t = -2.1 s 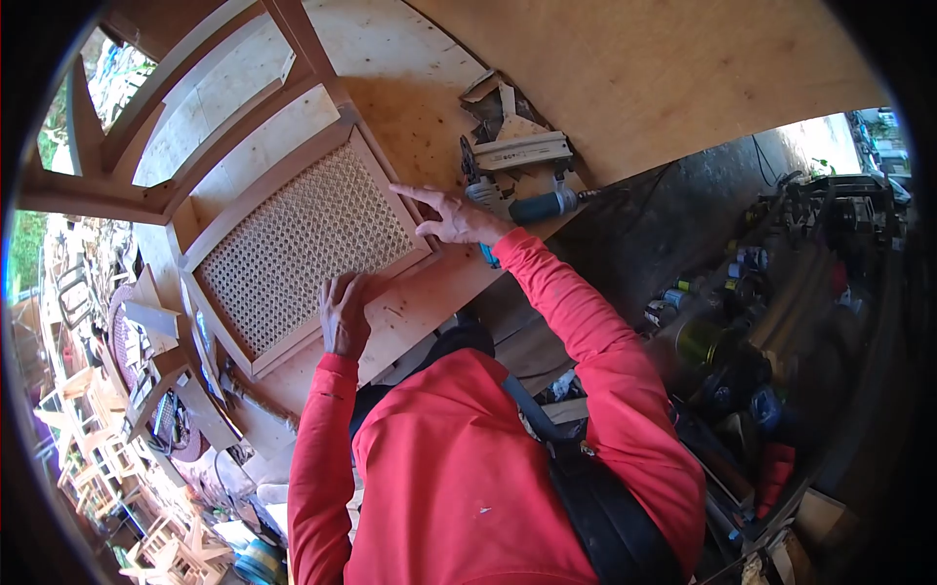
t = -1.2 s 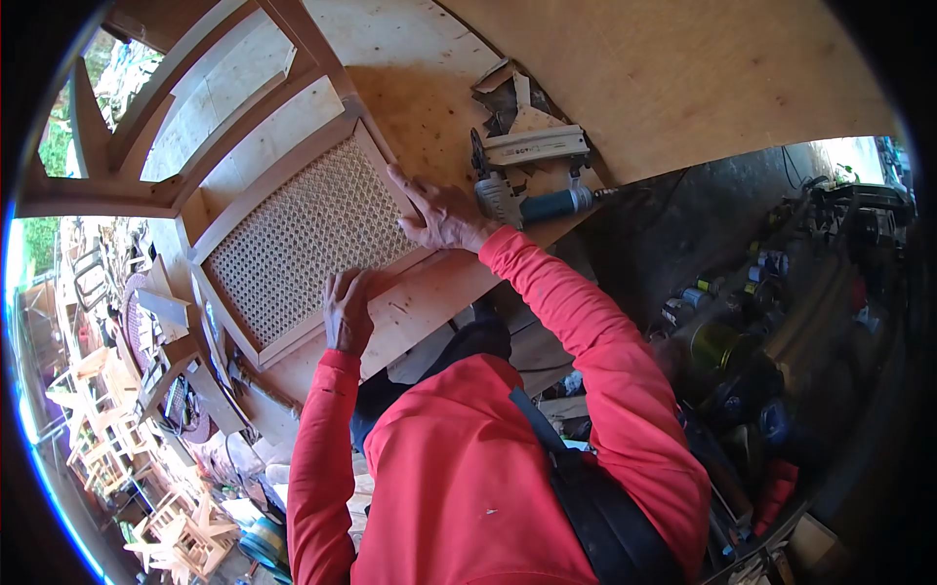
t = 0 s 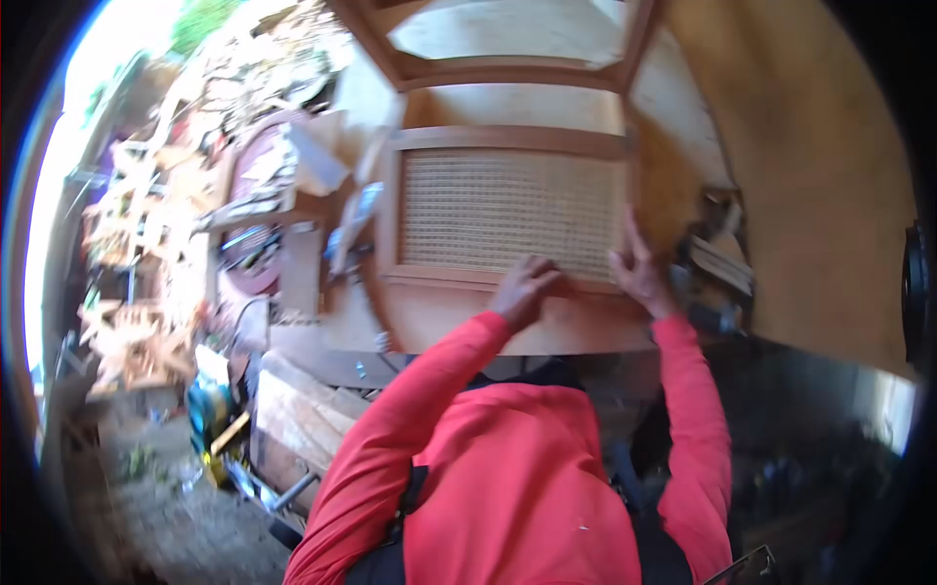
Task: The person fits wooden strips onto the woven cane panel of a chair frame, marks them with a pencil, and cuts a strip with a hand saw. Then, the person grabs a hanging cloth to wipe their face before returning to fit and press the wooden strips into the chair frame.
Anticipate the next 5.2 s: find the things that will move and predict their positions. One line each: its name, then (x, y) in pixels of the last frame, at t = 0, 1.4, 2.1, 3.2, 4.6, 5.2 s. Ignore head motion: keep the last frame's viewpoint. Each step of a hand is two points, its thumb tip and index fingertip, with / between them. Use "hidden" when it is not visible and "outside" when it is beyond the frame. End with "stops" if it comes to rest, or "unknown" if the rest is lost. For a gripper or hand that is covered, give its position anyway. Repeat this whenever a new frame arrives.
short mitred wooden strip: (621, 222) (624, 216) (642, 223) (640, 250) (623, 220) (625, 221)
left hand: (541, 290)/(563, 284) (543, 287)/(563, 282) (542, 287)/(559, 279) (563, 237)/(560, 214) (557, 289)/(575, 279) (555, 288)/(573, 279)
right hand: (614, 254)/(631, 207) (616, 209)/(635, 199) (636, 210)/(650, 211) (646, 278)/(654, 250) (615, 224)/(623, 198) (615, 228)/(620, 206)

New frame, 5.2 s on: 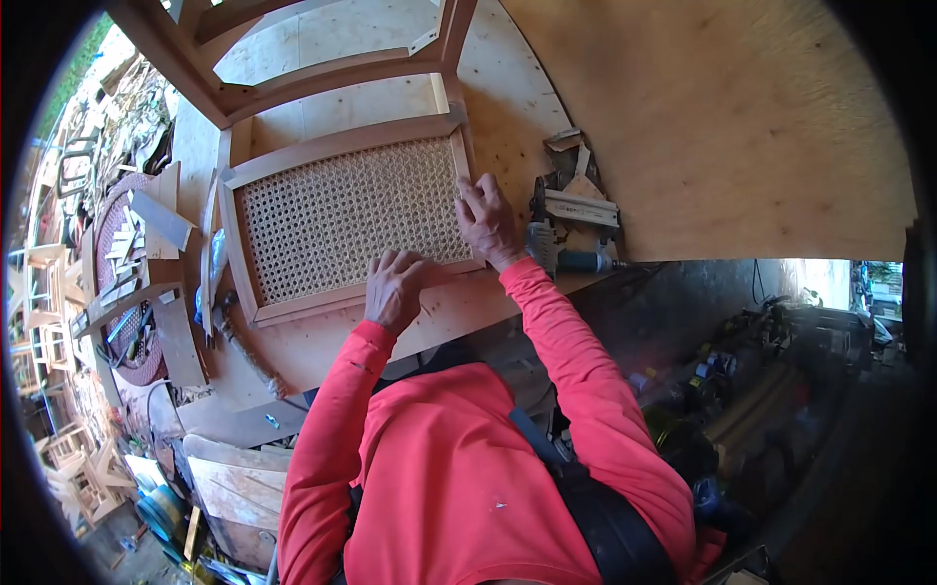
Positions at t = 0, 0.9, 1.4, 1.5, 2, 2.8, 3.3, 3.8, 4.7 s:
short mitred wooden strip: (468, 195) (469, 191) (469, 192) (468, 190) (493, 200) (473, 250) (493, 215) (471, 187) (468, 187)
left hand: (417, 280)/(431, 266) (420, 278)/(436, 266) (414, 280)/(431, 270) (416, 281)/(434, 270) (427, 269)/(430, 246) (422, 257)/(428, 235) (368, 151)/(368, 131) (358, 149)/(366, 138) (361, 147)/(370, 131)
right hand: (461, 204)/(460, 182) (460, 196)/(469, 179) (456, 201)/(470, 179) (460, 196)/(474, 176) (485, 209)/(489, 204) (490, 267)/(477, 235) (505, 247)/(510, 222) (472, 213)/(476, 181) (464, 206)/(467, 175)

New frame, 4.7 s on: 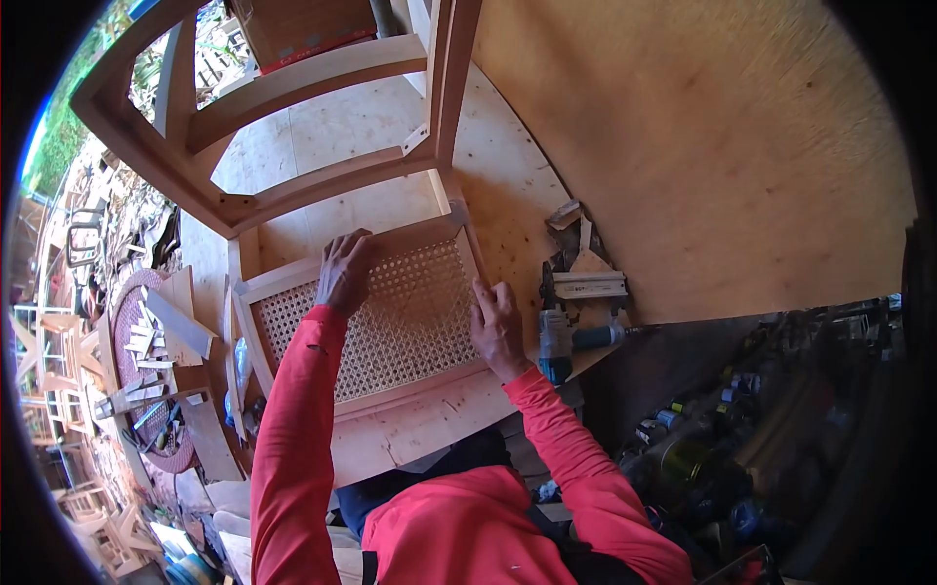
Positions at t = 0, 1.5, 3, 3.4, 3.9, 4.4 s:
left hand: (369, 260)/(376, 244) (457, 379)/(468, 368) (463, 371)/(466, 363) (473, 384)/(473, 365) stops
right hand: (476, 308)/(476, 278) (477, 307)/(482, 292) (494, 340)/(503, 332) stops

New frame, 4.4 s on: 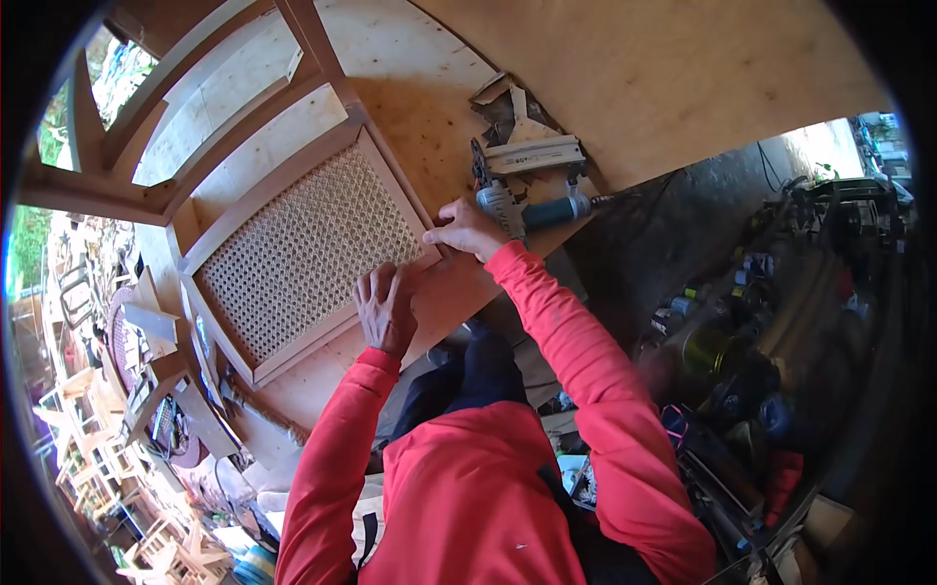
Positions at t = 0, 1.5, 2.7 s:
right hand: (426, 238)/(439, 222) (390, 200)/(383, 156) (390, 200)/(381, 158)

